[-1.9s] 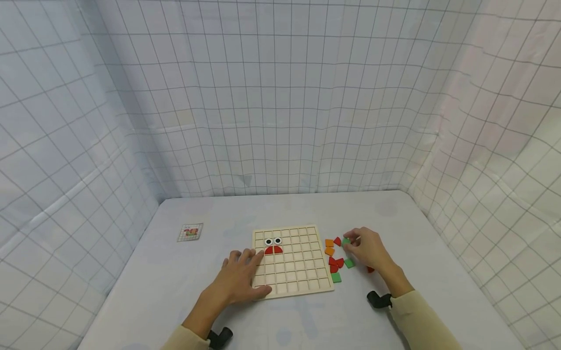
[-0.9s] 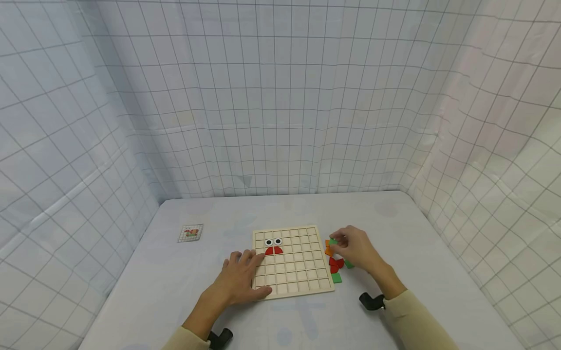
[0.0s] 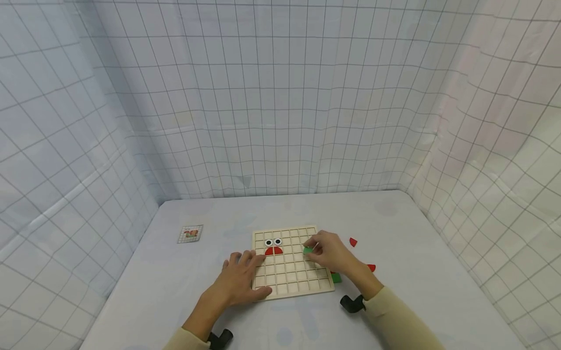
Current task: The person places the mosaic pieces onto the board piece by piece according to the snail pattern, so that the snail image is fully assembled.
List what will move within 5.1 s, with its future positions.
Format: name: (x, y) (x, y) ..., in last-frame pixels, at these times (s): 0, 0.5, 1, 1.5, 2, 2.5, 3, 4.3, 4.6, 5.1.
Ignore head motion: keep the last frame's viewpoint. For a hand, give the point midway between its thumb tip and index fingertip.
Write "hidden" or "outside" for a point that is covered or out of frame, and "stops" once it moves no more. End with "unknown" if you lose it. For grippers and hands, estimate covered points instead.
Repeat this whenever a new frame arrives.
green square tile: (308, 251) (292, 258) (284, 261) (282, 260) stops
right hand: (297, 253) (283, 258) (276, 261) (273, 260) (271, 260) (269, 259) (271, 260) (323, 245) (326, 242) (326, 247)

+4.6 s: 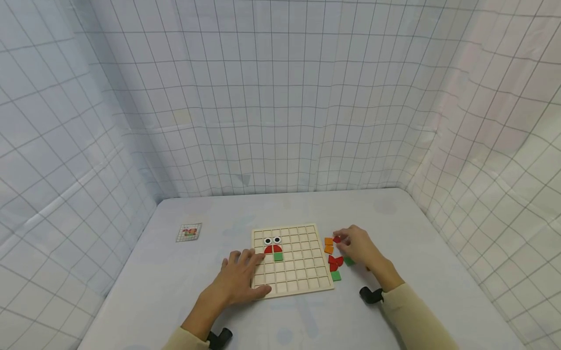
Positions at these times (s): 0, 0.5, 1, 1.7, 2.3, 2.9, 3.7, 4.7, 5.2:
red quarter-circle tile: (337, 239) (338, 243) (339, 246) (336, 244) (331, 244) (320, 246) (300, 255) (281, 267) (279, 267)
right hand: (326, 241) (325, 246) (327, 249) (325, 245) (320, 245) (312, 249) (292, 258) (273, 270) (271, 270)

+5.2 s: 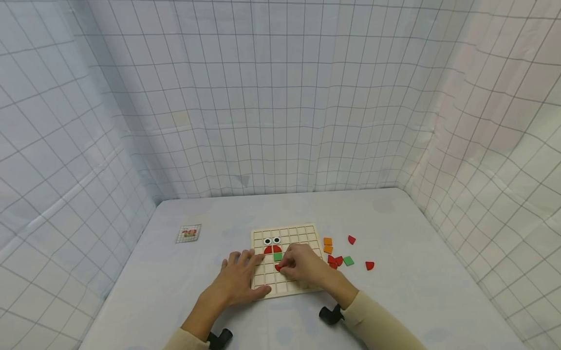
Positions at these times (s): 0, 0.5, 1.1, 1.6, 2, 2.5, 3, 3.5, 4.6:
right hand: (271, 271) (271, 269) (271, 268) (270, 268) (274, 265) (294, 261) (313, 259) (321, 259) (319, 258)

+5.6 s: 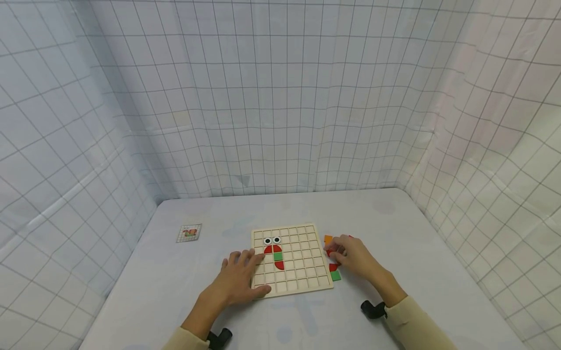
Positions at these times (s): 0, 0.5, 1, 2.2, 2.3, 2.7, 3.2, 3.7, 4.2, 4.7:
red quarter-circle tile: (330, 253) (325, 248) (320, 246) (295, 245) (293, 245) (289, 246) stops
right hand: (319, 254) (316, 250) (312, 249) (285, 243) (284, 243) (278, 243) (276, 243) (276, 245) (277, 248) (279, 252)

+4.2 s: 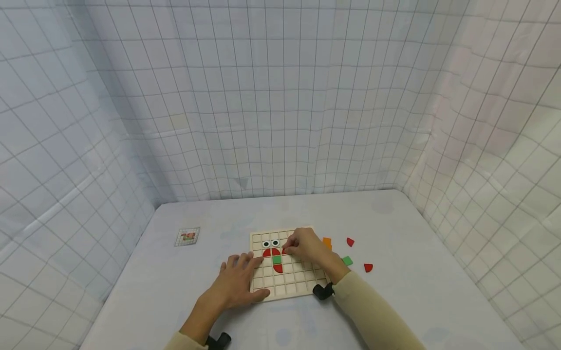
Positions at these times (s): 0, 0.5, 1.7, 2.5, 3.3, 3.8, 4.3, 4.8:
red quarter-circle tile: hidden hidden hidden (337, 261) (337, 261) (332, 252) (315, 251) (298, 255)
right hand: (275, 250) (278, 254) (320, 257) (324, 265) (326, 263) (323, 257) (305, 255) (288, 259)

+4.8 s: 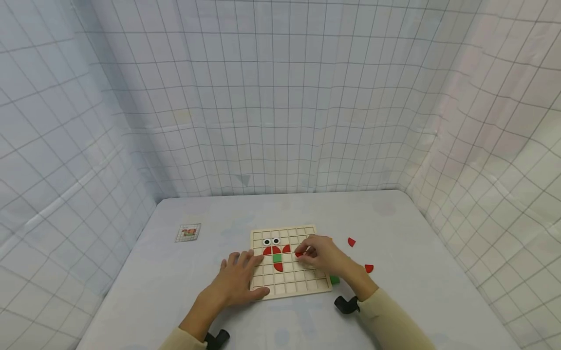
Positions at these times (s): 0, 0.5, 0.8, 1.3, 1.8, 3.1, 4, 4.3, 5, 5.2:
red quarter-circle tile: (299, 254) (291, 257) stops
right hand: (289, 258) (281, 260) (279, 261) (279, 260) (278, 260) (299, 251) (319, 249) stops

